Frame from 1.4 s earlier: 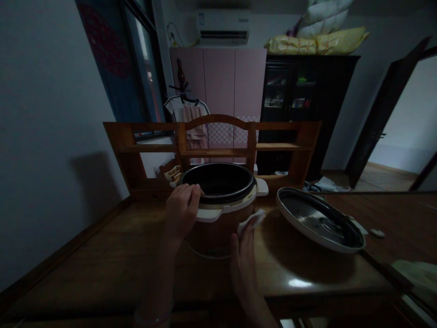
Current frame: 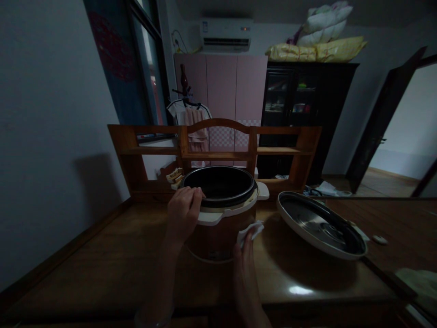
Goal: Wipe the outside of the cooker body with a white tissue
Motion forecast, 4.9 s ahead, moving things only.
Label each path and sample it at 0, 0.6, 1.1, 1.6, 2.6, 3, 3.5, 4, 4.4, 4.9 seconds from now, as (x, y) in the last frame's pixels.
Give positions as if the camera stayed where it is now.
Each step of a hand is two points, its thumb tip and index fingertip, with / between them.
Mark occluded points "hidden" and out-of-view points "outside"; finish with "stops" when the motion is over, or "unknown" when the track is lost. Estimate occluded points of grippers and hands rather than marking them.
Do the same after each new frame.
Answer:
white tissue: (250, 232) (257, 222) (255, 221) (236, 236) (250, 236) (255, 220) (250, 235) (254, 228) (251, 234) (256, 224)
right hand: (237, 246)/(253, 229) (245, 232)/(259, 219) (242, 234)/(257, 219) (222, 257)/(243, 232) (237, 250)/(253, 232) (242, 233)/(258, 216) (235, 250)/(254, 232) (238, 240)/(257, 224) (236, 248)/(255, 230) (244, 231)/(260, 218)

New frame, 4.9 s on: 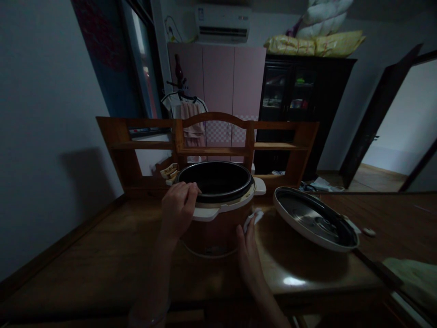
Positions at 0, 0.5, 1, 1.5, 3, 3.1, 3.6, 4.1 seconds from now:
white tissue: (253, 219) (248, 211) (234, 221) (232, 228) (237, 232) (237, 232) (250, 224) (238, 217)
right hand: (240, 226)/(257, 213) (228, 230)/(251, 206) (214, 246)/(238, 218) (216, 252)/(233, 226) (223, 253)/(241, 229) (223, 253)/(242, 229) (234, 236)/(253, 219) (220, 238)/(244, 214)

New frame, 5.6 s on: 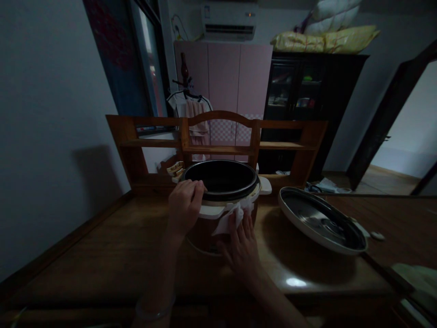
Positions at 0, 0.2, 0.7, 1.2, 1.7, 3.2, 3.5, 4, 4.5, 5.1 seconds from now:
white tissue: (233, 217) (231, 221) (219, 228) (205, 237) (211, 244) (244, 233) (245, 233) (245, 233) (252, 220) (259, 217)
right hand: (221, 241)/(231, 216) (224, 244)/(225, 222) (223, 251)/(215, 232) (217, 257)/(207, 246) (225, 263)/(213, 254) (248, 257)/(244, 234) (249, 257)/(245, 234) (248, 256)/(244, 235) (253, 234)/(257, 215) (256, 226)/(263, 212)

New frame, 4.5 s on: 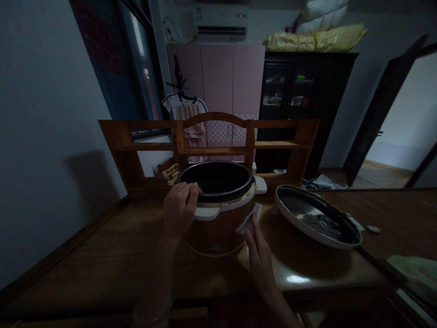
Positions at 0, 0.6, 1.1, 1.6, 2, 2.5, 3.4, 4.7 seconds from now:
white tissue: (249, 220) (256, 216) (256, 210) (258, 207) (257, 209) (255, 216) stops
right hand: (249, 233)/(253, 214) (252, 225)/(259, 211) (254, 217)/(258, 203) (252, 216)/(259, 203) (252, 218)/(260, 204) (251, 227)/(259, 212) (252, 224)/(260, 212) (251, 223)/(259, 209)

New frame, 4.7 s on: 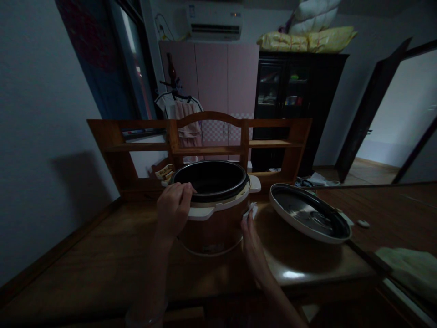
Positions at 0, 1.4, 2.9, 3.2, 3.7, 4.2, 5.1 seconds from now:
white tissue: (250, 212) (243, 230) (250, 219) (249, 217) (250, 224) (248, 225) (249, 218)
right hand: (245, 222)/(254, 207) (236, 242)/(248, 224) (243, 225)/(251, 215) (239, 225)/(252, 211) (242, 231)/(250, 221) (238, 232)/(250, 218) (240, 227)/(251, 213)

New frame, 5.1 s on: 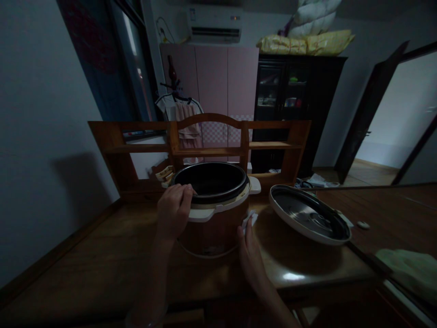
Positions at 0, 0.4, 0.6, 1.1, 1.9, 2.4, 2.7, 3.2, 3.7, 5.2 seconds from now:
white tissue: (249, 220) (247, 226) (248, 229) (248, 231) (251, 214) (247, 219) (249, 217) (249, 212) (248, 229) (247, 211)
right hand: (240, 229)/(252, 215) (237, 236)/(250, 220) (238, 239)/(250, 224) (238, 240)/(249, 225) (243, 223)/(251, 211) (233, 235)/(250, 214) (242, 224)/(252, 211) (236, 225)/(251, 205) (238, 239)/(250, 225) (232, 228)/(250, 206)

